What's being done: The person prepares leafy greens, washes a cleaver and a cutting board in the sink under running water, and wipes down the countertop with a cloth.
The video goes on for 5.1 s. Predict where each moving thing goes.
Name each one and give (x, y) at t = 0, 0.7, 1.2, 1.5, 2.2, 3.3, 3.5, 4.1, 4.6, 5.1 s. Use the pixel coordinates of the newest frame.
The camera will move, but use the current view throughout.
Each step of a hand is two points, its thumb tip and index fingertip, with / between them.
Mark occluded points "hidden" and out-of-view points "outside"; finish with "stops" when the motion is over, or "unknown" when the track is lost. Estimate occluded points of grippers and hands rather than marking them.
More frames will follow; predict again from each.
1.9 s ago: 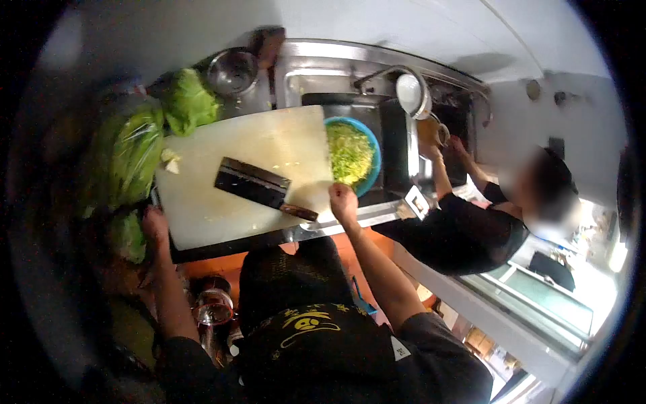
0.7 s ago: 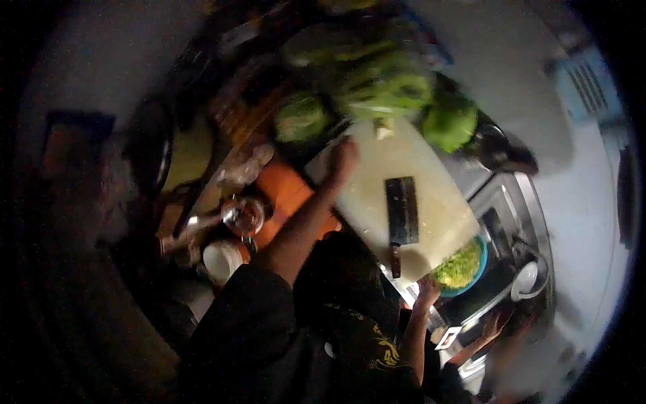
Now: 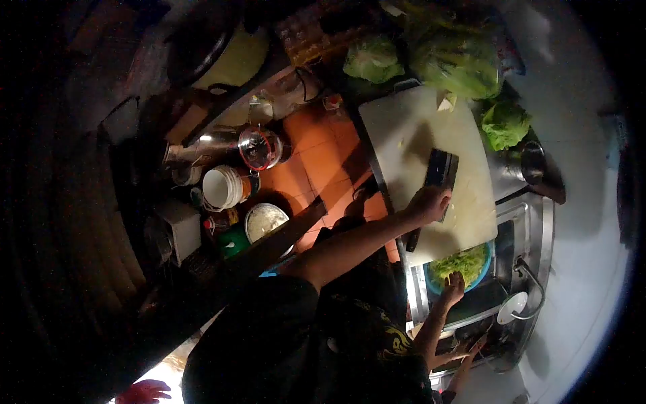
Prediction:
white plastic bucket with green print: (220, 188) (220, 188) (220, 188) (220, 188) (220, 188) (202, 188) (200, 189) (214, 188) (217, 185) (193, 188)
left hand: (447, 199)/(445, 198) (425, 197)/(416, 206) (280, 166)/(285, 170) (275, 181)/(273, 180) (252, 191)/(253, 189) (236, 202)/(237, 202) (216, 208)/(220, 211) (213, 207)/(216, 210) (216, 214)/(220, 214) (204, 206)/(213, 205)
right hand: (459, 274)/(459, 270) (470, 268)/(476, 263) (311, 164)/(311, 155) (279, 150)/(279, 148) (213, 209)/(216, 204) (179, 191)/(182, 191) (177, 191)/(181, 191) (195, 187)/(197, 186) (193, 178)/(196, 178) (173, 191)/(176, 187)

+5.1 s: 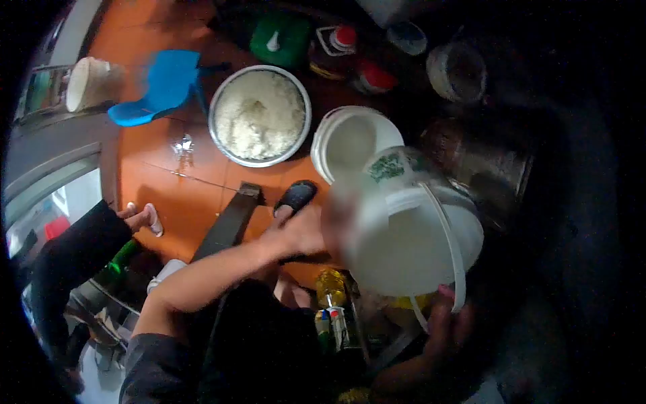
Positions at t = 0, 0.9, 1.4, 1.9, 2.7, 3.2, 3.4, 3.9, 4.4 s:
white plastic bucket with green print: (414, 230) (165, 182) (162, 179) (165, 164) stops
left hand: (354, 234)/(343, 220) (159, 221)/(165, 223) (150, 205)/(158, 208) (274, 185)/(271, 186) (331, 179)/(331, 181) (306, 313)/(307, 310) (303, 334)/(301, 330) (271, 346)/(268, 344) (229, 388)/(224, 388)
right hand: (442, 308)/(442, 296) (307, 265)/(319, 239) (344, 223)/(356, 212) (328, 218)/(319, 215) (337, 283)/(335, 278) (314, 335)/(312, 324) (289, 340)/(287, 331) (220, 390)/(223, 384) (140, 347)/(139, 344)

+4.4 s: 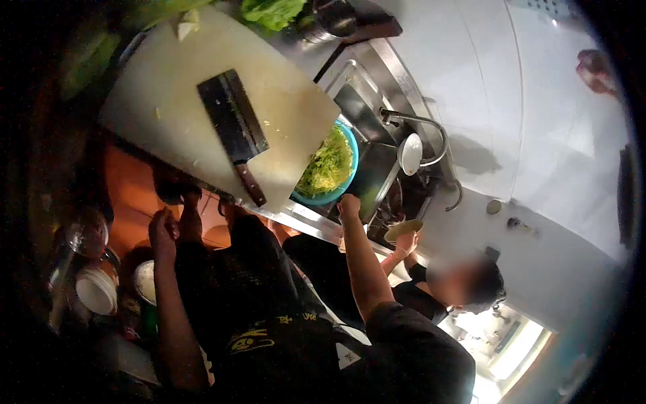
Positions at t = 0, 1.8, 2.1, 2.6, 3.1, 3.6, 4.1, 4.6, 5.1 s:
blue colander of shredded greens: (327, 164) (340, 188) (320, 183) (286, 221) (179, 248) (141, 281) (128, 247) (136, 264) (144, 255)
left hand: (165, 208)/(169, 216) (203, 218)/(208, 228) (214, 247)/(212, 247) (232, 296)/(233, 294) (220, 309)/(220, 306) (218, 307)/(217, 304) (190, 302)/(186, 300) (176, 301)/(172, 301) (184, 292)/(179, 293)
right hand: (339, 193)/(337, 194) (364, 227)/(363, 219) (363, 218)/(361, 216) (343, 229)/(333, 216) (202, 214)/(195, 215) (142, 260)/(137, 259) (131, 221)/(129, 223) (136, 241)/(128, 241) (144, 235)/(135, 231)

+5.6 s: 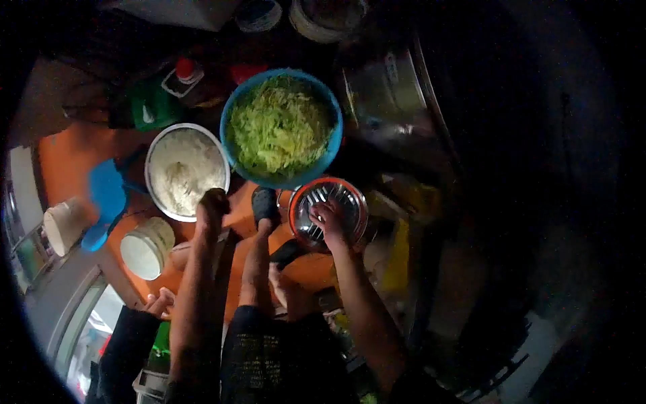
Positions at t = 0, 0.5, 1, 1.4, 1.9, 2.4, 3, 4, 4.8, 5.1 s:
whole cabbage head: outside outside outside outside outside outside (357, 360) hidden hidden hidden
left hand: (219, 194)/(225, 197) (299, 346)/(298, 344) (320, 384)/(312, 386) outside outside (365, 391)/(362, 389) (380, 353)/(377, 352) outside outside outside
right hand: (321, 210)/(323, 200) (310, 351)/(306, 345) outside outside outside outside (351, 373)/(346, 366) outside outside outside

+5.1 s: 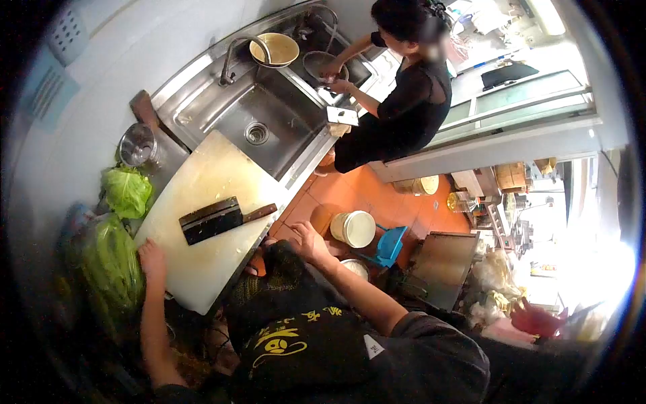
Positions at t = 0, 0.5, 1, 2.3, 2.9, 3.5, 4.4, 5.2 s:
bunch of outer cabbage leaves: (126, 191) (126, 191) (127, 185) (163, 241) hidden hidden hidden hidden
pale cabbage core piece: hidden (167, 262) (123, 190) (132, 218) (132, 218) (132, 218) (132, 218) (133, 201)
small green leaf scrap: hidden hidden hidden (131, 175) (131, 175) hidden hidden (141, 201)
left hand: (153, 250)/(147, 237) (168, 259)/(158, 255) (121, 189)/(109, 184) (158, 255)/(149, 255) unknown
right hand: (292, 238)/(293, 225) (243, 182)/(240, 171) (127, 183)/(133, 173) (172, 253)/(172, 225) (138, 211)/(131, 194) (128, 193)/(123, 186) (135, 203)/(130, 198) (133, 200)/(128, 205)

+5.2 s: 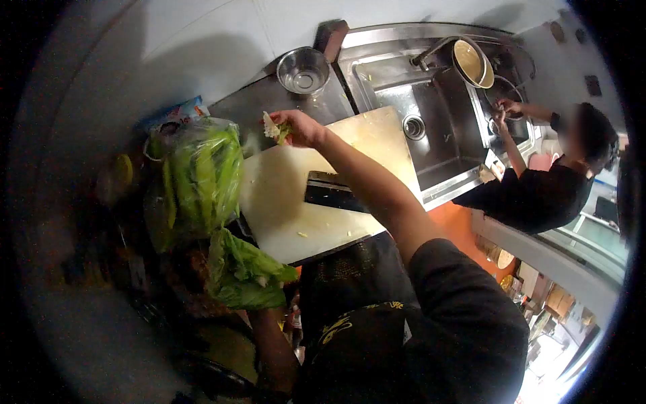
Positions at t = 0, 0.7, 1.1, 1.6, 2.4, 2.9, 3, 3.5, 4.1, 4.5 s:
bunch of outer cabbage leaves: hidden hidden hidden hidden (505, 247) (517, 255) (520, 257) (512, 245) (507, 246) (520, 228)
pale cabbage core piece: (271, 126) (330, 166) (365, 191) (456, 254) (437, 264) (471, 284) (474, 286) (509, 276) hidden hidden
small green leaf scrap: (283, 132) hidden hidden (453, 265) (436, 267) (471, 285) (474, 287) (506, 272) hidden hidden
right hand: (273, 125)/(262, 127) (247, 148)/(252, 145) (353, 201)/(352, 201) (453, 253)/(451, 253) (437, 258)/(434, 259) (474, 279)/(471, 280) (480, 282)/(478, 281) (513, 279)/(513, 275) (517, 269)/(514, 262) (472, 308)/(469, 302)

